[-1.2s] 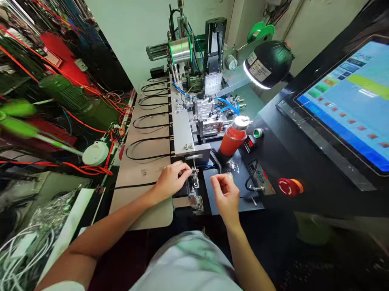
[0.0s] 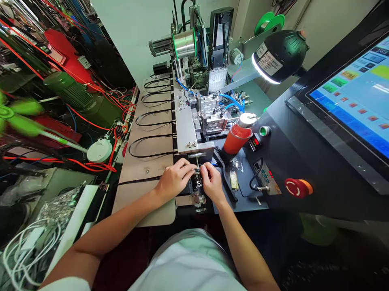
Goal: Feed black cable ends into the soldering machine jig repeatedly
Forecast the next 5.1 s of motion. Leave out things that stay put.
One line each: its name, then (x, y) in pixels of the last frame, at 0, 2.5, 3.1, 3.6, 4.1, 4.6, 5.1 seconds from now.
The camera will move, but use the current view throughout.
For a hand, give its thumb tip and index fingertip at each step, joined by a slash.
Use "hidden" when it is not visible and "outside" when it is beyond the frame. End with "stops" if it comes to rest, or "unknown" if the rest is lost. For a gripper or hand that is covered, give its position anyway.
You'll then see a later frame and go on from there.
black cable: (120, 184) (122, 162) (123, 169) (132, 181) (127, 173) (128, 172) (122, 167)
left hand: (192, 170)/(196, 169) (156, 163)/(159, 164) (202, 188)/(200, 192) (202, 176)/(201, 182) (192, 168)/(193, 175) (193, 168)/(194, 174) (190, 174)/(198, 171)
right hand: (203, 166)/(204, 176) (209, 202)/(204, 198) (205, 189)/(205, 196) (211, 180)/(208, 186) (218, 178)/(216, 185) (203, 166)/(205, 175) (201, 165)/(204, 175)

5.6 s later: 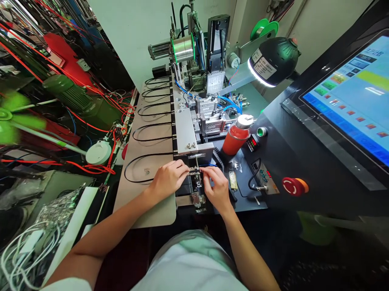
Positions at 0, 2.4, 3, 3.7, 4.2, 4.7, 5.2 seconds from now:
black cable: (125, 173) (130, 151) stops
black cable: hidden hidden hidden (125, 186) (117, 198) (109, 193) (111, 192)
left hand: (187, 172)/(187, 173) (93, 197)/(91, 199) unknown
right hand: (207, 173)/(199, 171) (209, 202)/(202, 198) (214, 195)/(208, 195) (209, 188)/(208, 194) (211, 179)/(209, 187) (214, 176)/(212, 183) (205, 168)/(206, 178)

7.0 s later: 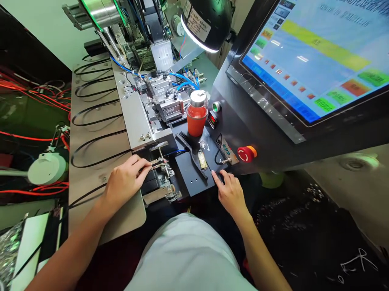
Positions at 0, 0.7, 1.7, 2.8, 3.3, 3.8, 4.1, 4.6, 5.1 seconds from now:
black cable: (66, 209) (80, 203) (80, 203) (80, 203) (80, 203) (80, 203) (80, 203) (60, 209) (43, 215)
small black hex key: (219, 173) (215, 178) (189, 183) (186, 184) (187, 185) (189, 185) (196, 180) (211, 168) (209, 170)
left hand: (150, 166)/(150, 168) (174, 194)/(170, 185) (176, 190)/(175, 185) stops
right hand: (223, 184)/(213, 172) (224, 190)/(216, 188) (198, 182)/(192, 186) (190, 181)/(188, 186) (190, 179)/(190, 188) (190, 179)/(189, 187) (200, 178)/(196, 182) (212, 175)/(211, 170) (204, 183)/(201, 180)

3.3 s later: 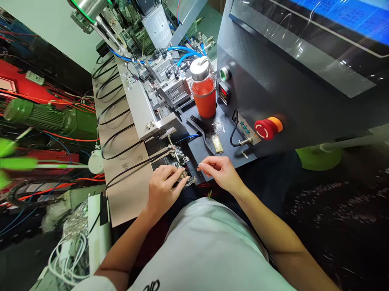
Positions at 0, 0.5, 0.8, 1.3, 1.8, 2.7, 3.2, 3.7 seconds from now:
black cable: (106, 188) (106, 188) (106, 188) (97, 192) (90, 196) outside outside outside
small black hex key: (194, 171) (195, 170) (203, 164) (226, 149) (226, 151) stops
right hand: (198, 164)/(200, 173) (198, 164)/(199, 172) (210, 162)/(207, 167) (227, 158)/(226, 153) (216, 168)/(211, 165) (127, 204)/(132, 174) (117, 222)/(102, 213) (172, 200)/(162, 201)

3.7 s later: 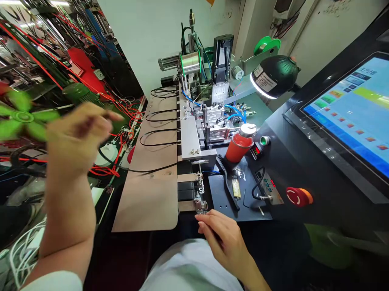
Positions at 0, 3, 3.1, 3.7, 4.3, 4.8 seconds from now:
black cable: (112, 163) (151, 160) (151, 162) (130, 185) stops
left hand: (128, 132)/(129, 134) (199, 184)/(206, 184) (202, 180)/(206, 183) (195, 173)/(195, 183) stops
right hand: (203, 225)/(195, 222) (210, 187)/(207, 186) (213, 185)/(209, 187) (225, 192)/(225, 199) (221, 193)/(221, 200) (211, 178)/(204, 177)

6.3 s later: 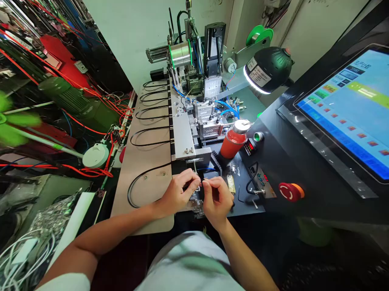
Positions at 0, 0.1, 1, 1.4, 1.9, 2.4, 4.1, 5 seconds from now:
black cable: (129, 194) (129, 194) (120, 192) (116, 190) (112, 185) (111, 187) (123, 166) (123, 166)
left hand: (201, 179)/(199, 189) (200, 180)/(199, 189) (191, 173)/(189, 181) (191, 175)/(191, 176) (186, 178)/(192, 176) (185, 177)/(186, 178) (92, 208)/(90, 213) (200, 192)/(197, 200)
right hand: (206, 183)/(203, 187) (205, 183)/(203, 189) (207, 174)/(207, 183) (199, 171)/(202, 181) (207, 171)/(205, 179) (211, 177)/(204, 177) (233, 219)/(229, 217) (210, 197)/(206, 199)

